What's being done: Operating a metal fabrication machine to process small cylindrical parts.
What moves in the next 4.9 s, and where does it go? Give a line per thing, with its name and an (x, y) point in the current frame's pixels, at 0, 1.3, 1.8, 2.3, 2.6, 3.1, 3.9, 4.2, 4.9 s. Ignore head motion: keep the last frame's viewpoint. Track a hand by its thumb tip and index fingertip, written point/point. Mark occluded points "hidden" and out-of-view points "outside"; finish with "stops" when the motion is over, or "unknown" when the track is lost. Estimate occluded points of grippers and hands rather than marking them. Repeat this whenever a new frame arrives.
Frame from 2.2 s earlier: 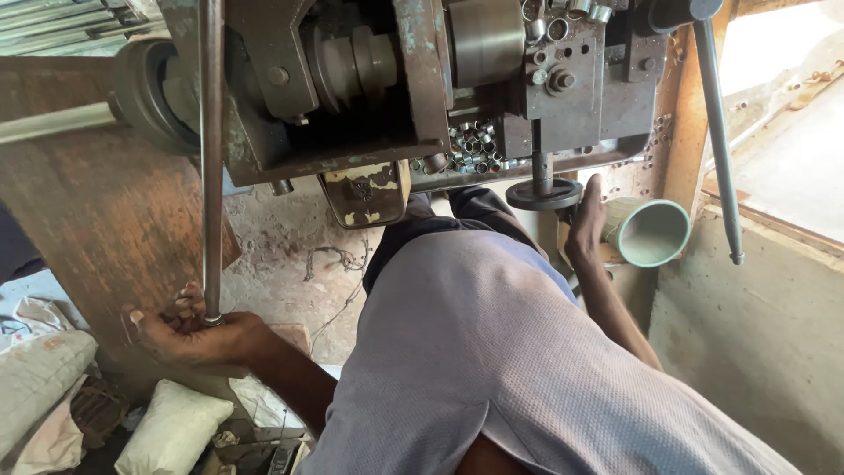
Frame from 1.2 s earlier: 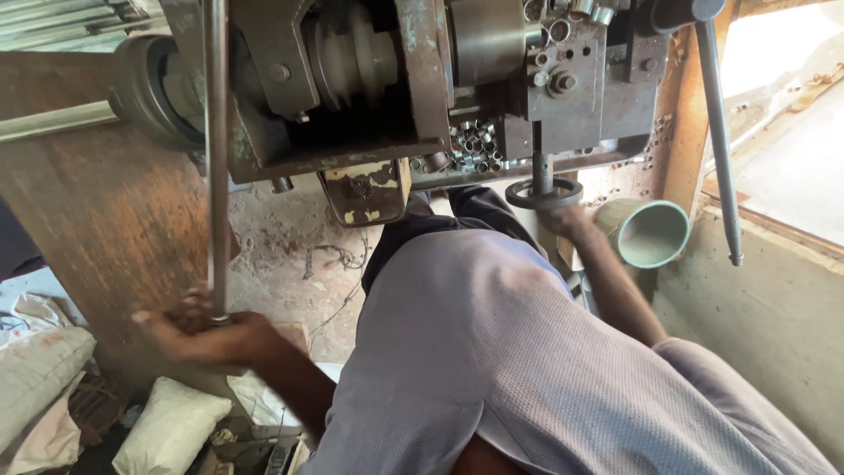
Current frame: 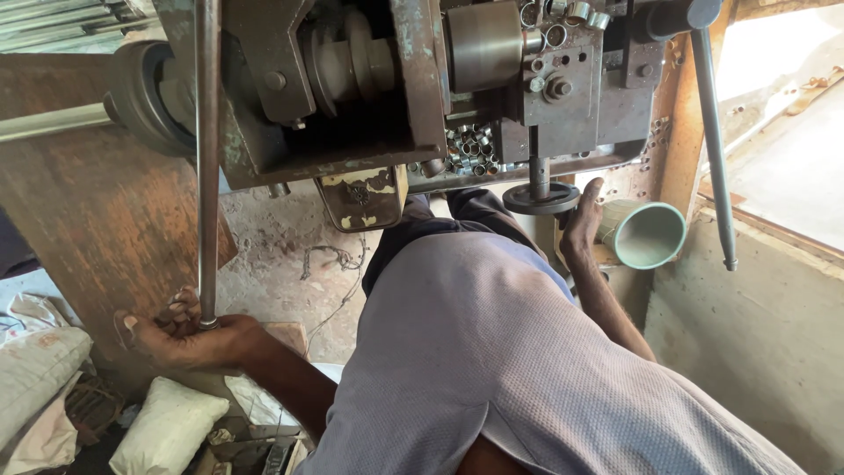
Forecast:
left hand: (162, 324)/(129, 309) (168, 315)/(138, 310) (157, 326)/(149, 304) (141, 329)/(153, 301) (180, 310)/(146, 314) (156, 326)/(141, 299) (173, 321)/(137, 315) (161, 338)/(143, 305) (149, 329)/(164, 303)
right hand: (602, 183)/(561, 203) (512, 203)/(515, 210) (507, 220)/(510, 229) (603, 180)/(567, 206) (605, 179)/(566, 203) (521, 200)/(519, 208) (515, 219)/(510, 229) (524, 206)/(518, 200) (600, 179)/(557, 199)

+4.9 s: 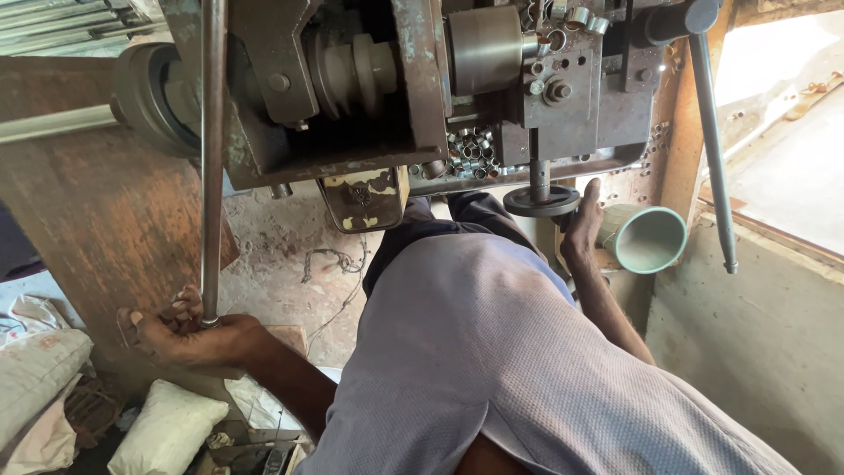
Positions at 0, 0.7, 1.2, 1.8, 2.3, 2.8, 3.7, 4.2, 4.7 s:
long steel lever: (212, 161) (209, 160) (231, 166) (212, 162) (214, 165) (214, 165) (230, 162) (208, 159) (207, 161)
left hand: (149, 328)/(164, 302) (170, 310)/(143, 301) (205, 300)/(162, 307) (173, 315)/(143, 306) (171, 313)/(136, 310) (148, 329)/(137, 300) (211, 315)/(169, 312) (159, 327)/(138, 303) (174, 314)/(140, 310)
right hand: (599, 183)/(557, 204) (508, 204)/(506, 212) (531, 203)/(522, 199) (530, 207)/(524, 206) (600, 183)/(563, 207) (588, 188)/(559, 213) (538, 199)/(524, 199) (533, 208)/(526, 209) (598, 185)/(555, 199)

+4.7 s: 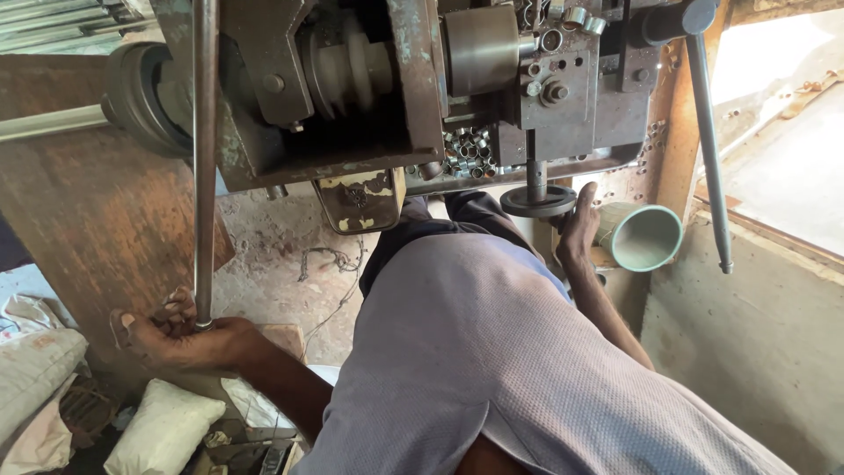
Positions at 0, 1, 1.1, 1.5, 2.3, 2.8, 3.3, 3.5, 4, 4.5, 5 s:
long steel lever: (204, 164) (209, 164) (211, 164) (214, 165) (211, 164) (214, 161) (215, 169) (222, 172) (223, 166) (198, 166) (207, 159)
left hand: (171, 317)/(137, 313) (178, 310)/(139, 316) (178, 312)/(136, 312) (173, 313)/(133, 319) (170, 322)/(144, 311) (155, 332)/(139, 303) (186, 310)/(146, 330) (162, 323)/(172, 310) (217, 312)/(173, 335) (173, 313)/(123, 327) (159, 335)/(144, 309)
right hand: (596, 187)/(553, 200) (572, 212)/(568, 228) (547, 224)/(534, 223) (522, 206)/(510, 203) (591, 193)/(558, 196) (605, 182)/(566, 204) (539, 201)/(529, 216) (537, 208)/(532, 214) (536, 206)/(522, 204) (535, 208)/(529, 206) (600, 187)/(563, 202)

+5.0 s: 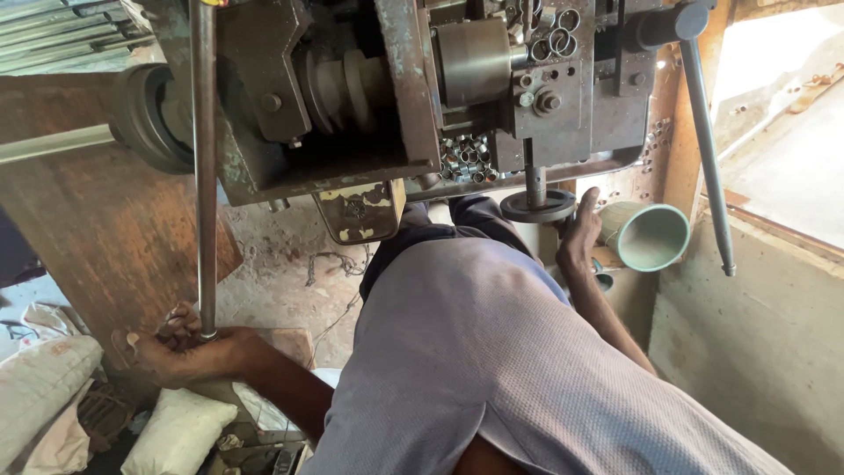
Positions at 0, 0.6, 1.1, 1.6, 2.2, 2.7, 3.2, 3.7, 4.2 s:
left hand: (160, 347)/(146, 321) (152, 344)/(139, 323) (149, 339)/(147, 315) (178, 324)/(151, 340) (131, 336)/(126, 316) (136, 337)/(129, 314) (178, 321)/(144, 326) (186, 317)/(148, 328) (169, 326)/(134, 323)
right hand: (597, 191)/(561, 206) (585, 193)/(556, 214) (556, 215)/(543, 225) (518, 211)/(510, 211) (523, 222)/(515, 222) (597, 187)/(563, 215) (540, 204)/(528, 231) (515, 235)/(510, 233) (514, 227)/(511, 225)

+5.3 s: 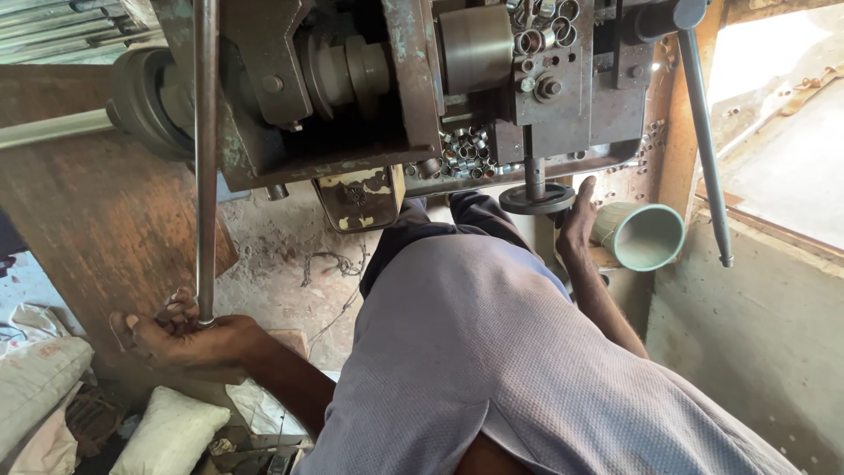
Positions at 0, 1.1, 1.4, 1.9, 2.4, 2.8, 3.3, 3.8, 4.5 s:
left hand: (155, 325)/(159, 302) (208, 310)/(169, 328) (133, 332)/(149, 302) (177, 321)/(142, 312) (164, 327)/(149, 307) (151, 330)/(156, 303) (186, 298)/(150, 315) (183, 309)/(135, 312) (142, 324)/(125, 298)
right hand: (595, 180)/(557, 203) (530, 198)/(517, 199) (554, 217)/(534, 230) (587, 188)/(554, 197) (599, 180)/(565, 207) (533, 200)/(525, 213) (506, 221)/(506, 228) (515, 218)/(510, 220) (600, 182)/(559, 197)

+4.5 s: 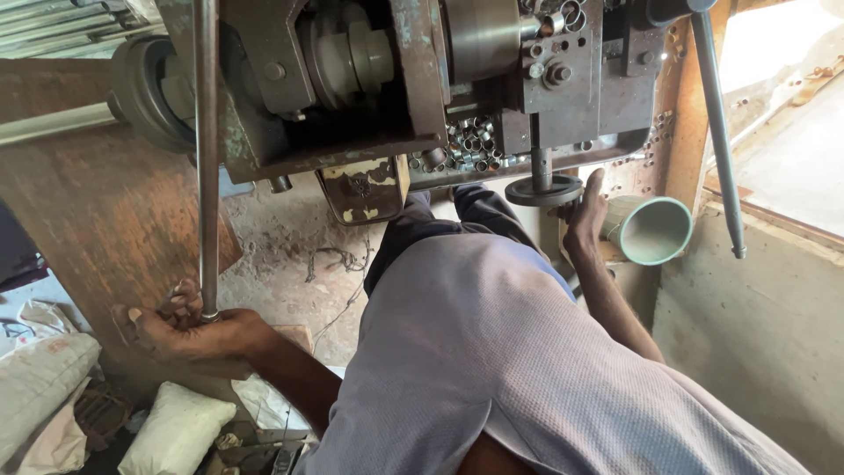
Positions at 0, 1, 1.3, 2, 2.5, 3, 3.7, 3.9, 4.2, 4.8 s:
long steel lever: (207, 156) (205, 155) (215, 157) (206, 156) (210, 158) (211, 158) (209, 160) (228, 163) (208, 158) (209, 160)
left hand: (142, 321)/(125, 295) (150, 326)/(142, 295) (197, 302)/(159, 312) (166, 312)/(150, 301) (153, 327)/(139, 301) (177, 320)/(154, 306) (183, 305)/(153, 306) (200, 317)/(171, 310) (159, 325)/(148, 303) (147, 330)/(132, 300)
right hand: (604, 173)/(562, 189) (555, 185)/(543, 209) (513, 204)/(511, 209) (538, 200)/(533, 204) (606, 176)/(564, 184) (605, 174)/(566, 198) (533, 222)/(519, 213) (534, 187)/(521, 192) (508, 214)/(508, 229) (582, 187)/(554, 201)

